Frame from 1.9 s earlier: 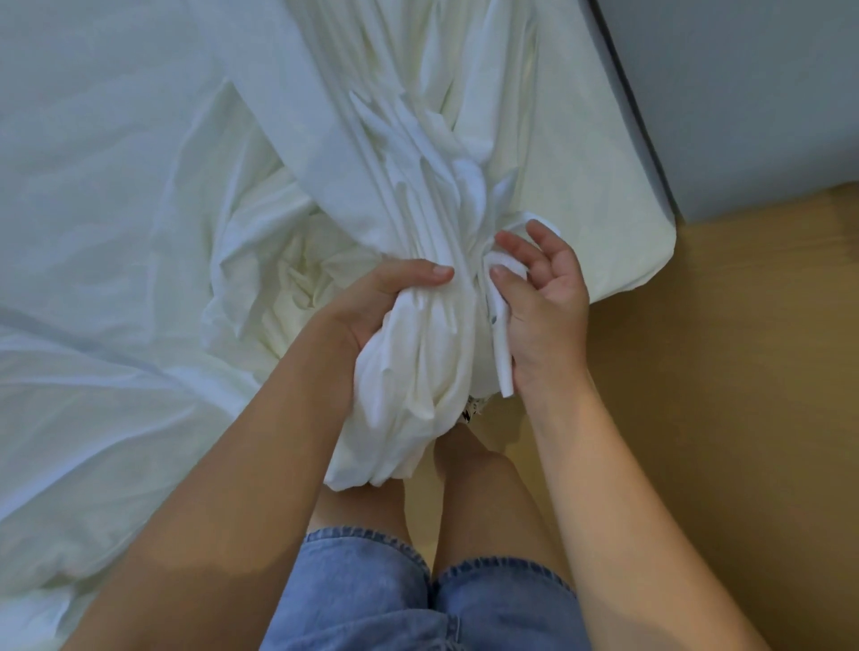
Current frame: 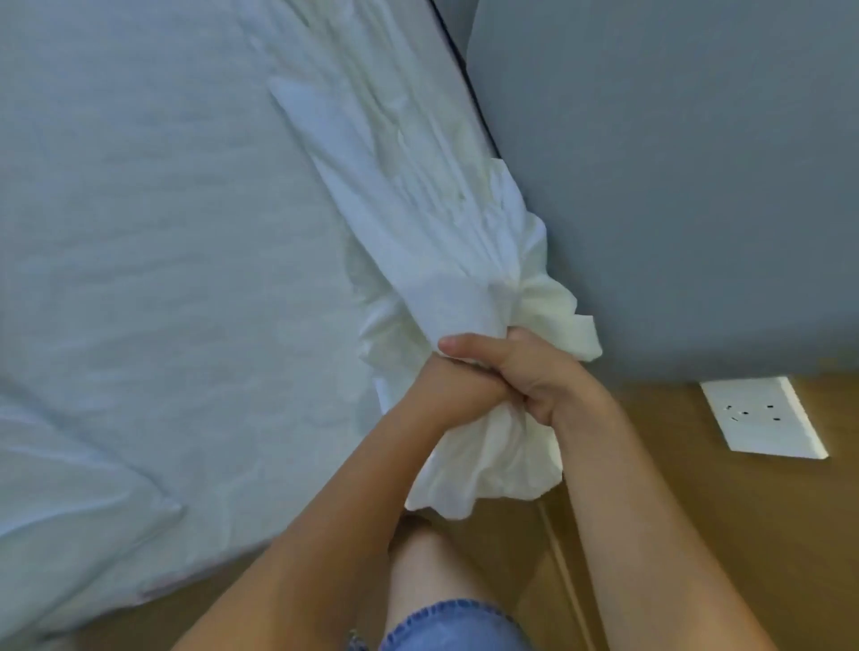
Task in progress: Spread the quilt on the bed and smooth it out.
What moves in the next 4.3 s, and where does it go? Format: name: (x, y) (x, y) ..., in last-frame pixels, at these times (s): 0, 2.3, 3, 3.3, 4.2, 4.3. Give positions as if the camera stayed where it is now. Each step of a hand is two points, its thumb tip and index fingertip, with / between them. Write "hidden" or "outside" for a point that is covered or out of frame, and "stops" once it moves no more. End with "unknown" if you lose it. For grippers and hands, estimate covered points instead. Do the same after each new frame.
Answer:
white sheet (duvet cover): (443, 255) (402, 353) (415, 359) (414, 361) (413, 366) (412, 371)
white stitched quilt: (67, 503) (162, 431) (203, 418) (196, 413) (205, 411) (196, 414)
left hand: (495, 367)/(480, 349) (343, 466)/(354, 477) (416, 459)/(418, 436) (411, 455)/(407, 432) (400, 466)/(407, 443) (401, 467)/(406, 444)
right hand: (431, 343)/(443, 347) (382, 436)/(392, 423) (423, 447)/(436, 466) (444, 491)/(436, 506) (408, 471)/(416, 463) (401, 471)/(407, 460)

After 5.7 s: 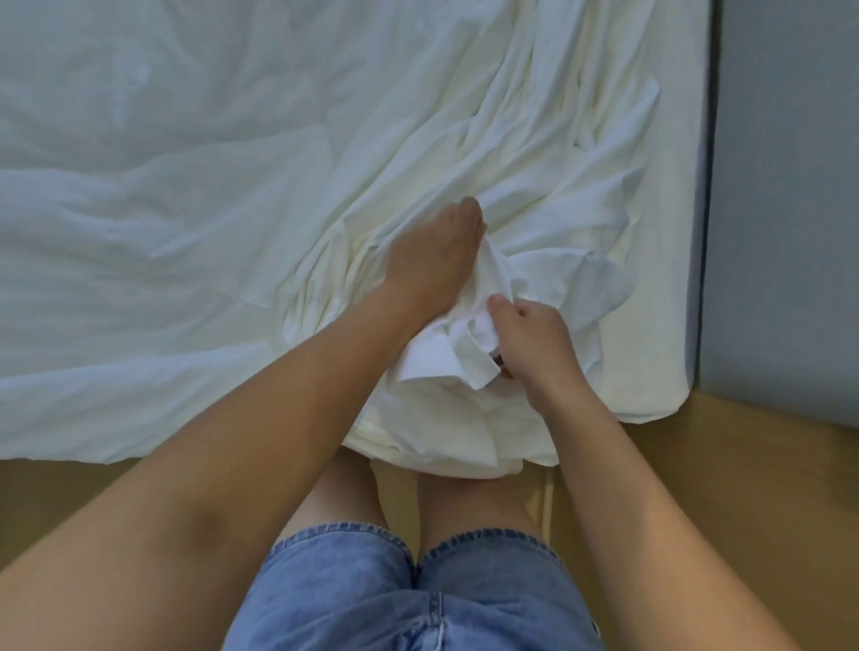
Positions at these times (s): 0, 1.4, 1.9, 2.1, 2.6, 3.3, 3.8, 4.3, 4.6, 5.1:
white sheet (duvet cover): (490, 201) (483, 242) (482, 250) (474, 246) (458, 250) (381, 284) (359, 292) (381, 282) (546, 265) (520, 284)
white stitched quilt: (154, 242) (154, 242) (154, 242) (154, 242) (71, 309) outside outside outside (279, 320) (305, 286)
left hand: (477, 217)/(461, 219) (470, 381)/(450, 328) (444, 361)/(438, 361) (426, 373)/(431, 372) (402, 369)/(372, 346) (253, 338)/(233, 318) (255, 396)/(221, 387) (395, 357)/(399, 346) (649, 337)/(640, 313) (572, 392)/(554, 402)
right hand: (495, 288)/(489, 330) (519, 308)/(505, 336) (489, 332)/(514, 347) (438, 338)/(454, 333) (453, 340)/(453, 337) (465, 375)/(442, 370) (433, 395)/(441, 393) (460, 366)/(463, 365) (723, 368)/(723, 347) (613, 410)/(611, 428)

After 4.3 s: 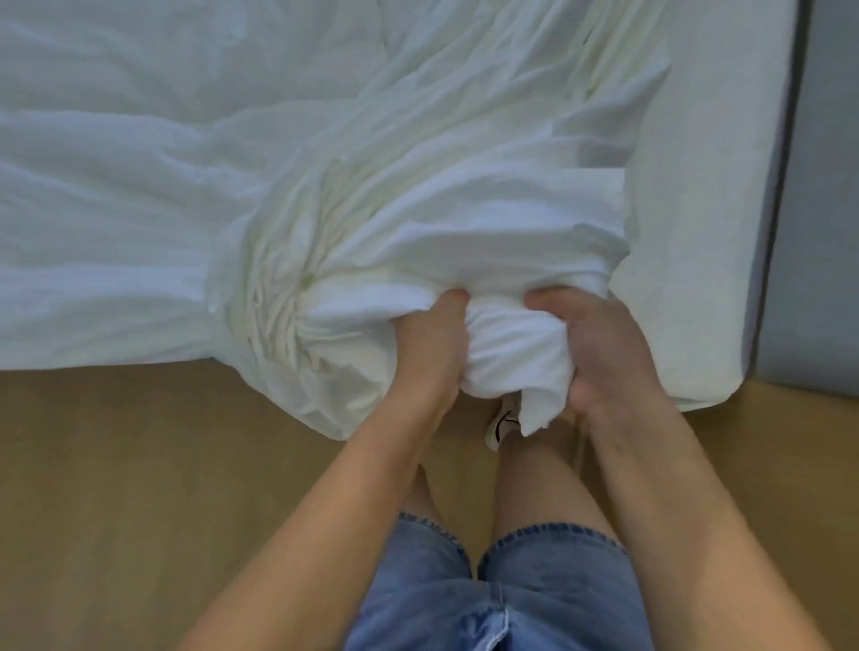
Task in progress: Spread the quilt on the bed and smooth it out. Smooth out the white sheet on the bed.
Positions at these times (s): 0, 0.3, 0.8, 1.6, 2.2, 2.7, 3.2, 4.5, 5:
white sheet (duvet cover): (456, 215) (621, 207) (581, 244) (568, 220) (460, 219) (455, 213) (405, 202) hidden hidden
white stitched quilt: (134, 188) (412, 196) (379, 192) (286, 144) (109, 46) (19, 102) outside (102, 83) (102, 83)
left hand: (462, 291)/(464, 285) (723, 287)/(714, 264) (629, 351)/(607, 363) (483, 311)/(439, 258) (241, 216)/(217, 204) (278, 266)/(261, 240) (221, 261)/(150, 224) outside outside
right hand: (527, 301)/(532, 297) (802, 321)/(804, 298) (668, 377)/(662, 399) (556, 275)/(541, 267) (602, 294)/(590, 305) (437, 252)/(425, 284) (460, 299)/(451, 322) outside outside

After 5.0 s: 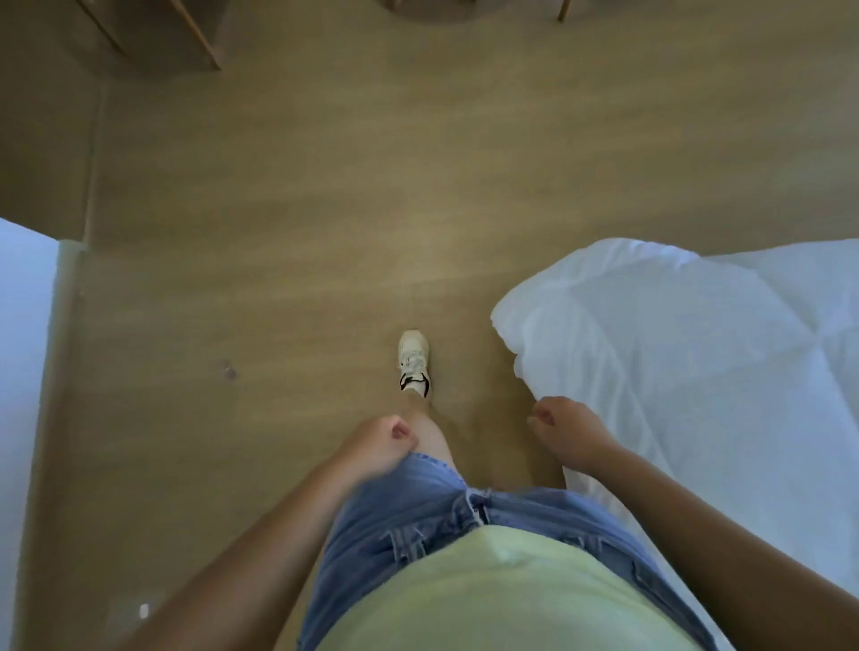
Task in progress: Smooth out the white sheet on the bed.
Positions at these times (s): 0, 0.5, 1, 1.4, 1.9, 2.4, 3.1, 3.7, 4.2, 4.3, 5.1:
left hand: (412, 436)/(411, 436) (428, 135)/(420, 143) outside outside outside outside outside outside outside outside outside
right hand: (534, 413)/(536, 426) (542, 156)/(536, 169) (758, 27)/(744, 41) outside outside outside outside outside outside outside outside

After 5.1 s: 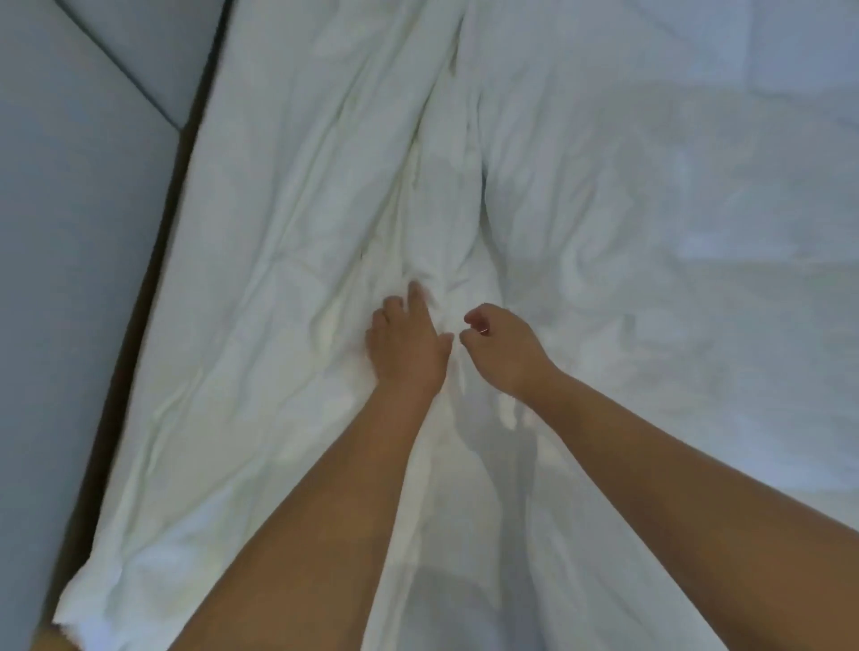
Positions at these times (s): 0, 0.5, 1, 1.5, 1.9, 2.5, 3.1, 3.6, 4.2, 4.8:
white sheet (duvet cover): (362, 295) (371, 237) (447, 96) (463, 88) (508, 44) (520, 23) (488, 150) (538, 135) (552, 156) (573, 119)
left hand: (440, 324)/(409, 290) (353, 261)/(339, 288) (452, 92)/(427, 114) (373, 54)/(384, 96) (499, 38)/(491, 56) (546, 61)/(474, 87) (507, 201)/(495, 210) (553, 173)/(544, 208) (599, 156)/(553, 235) (596, 175)/(599, 200)
right hand: (462, 328)/(463, 315) (434, 220)/(454, 228) (429, 148)/(430, 172) (527, 74)/(527, 82) (509, 69)/(493, 73) (462, 161)/(504, 171) (543, 173)/(500, 214) (619, 166)/(578, 193) (625, 156)/(565, 210) (597, 230)/(564, 218)

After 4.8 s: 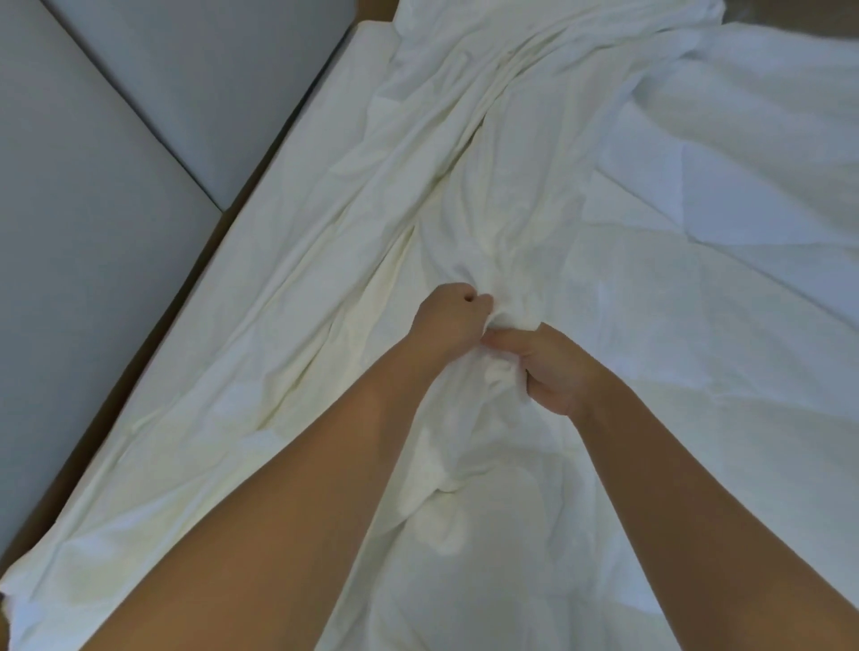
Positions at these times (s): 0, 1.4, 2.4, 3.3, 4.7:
white sheet (duvet cover): (436, 262) (405, 294) (418, 311) (413, 276) (361, 298)
left hand: (484, 296)/(471, 317) (454, 322)/(448, 371) (492, 335)/(461, 374) (385, 303)/(384, 312) (385, 350)/(356, 344)
right hand: (474, 339)/(455, 326) (455, 391)/(441, 382) (447, 423)/(451, 409) (405, 419)/(432, 357) (404, 346)/(399, 350)

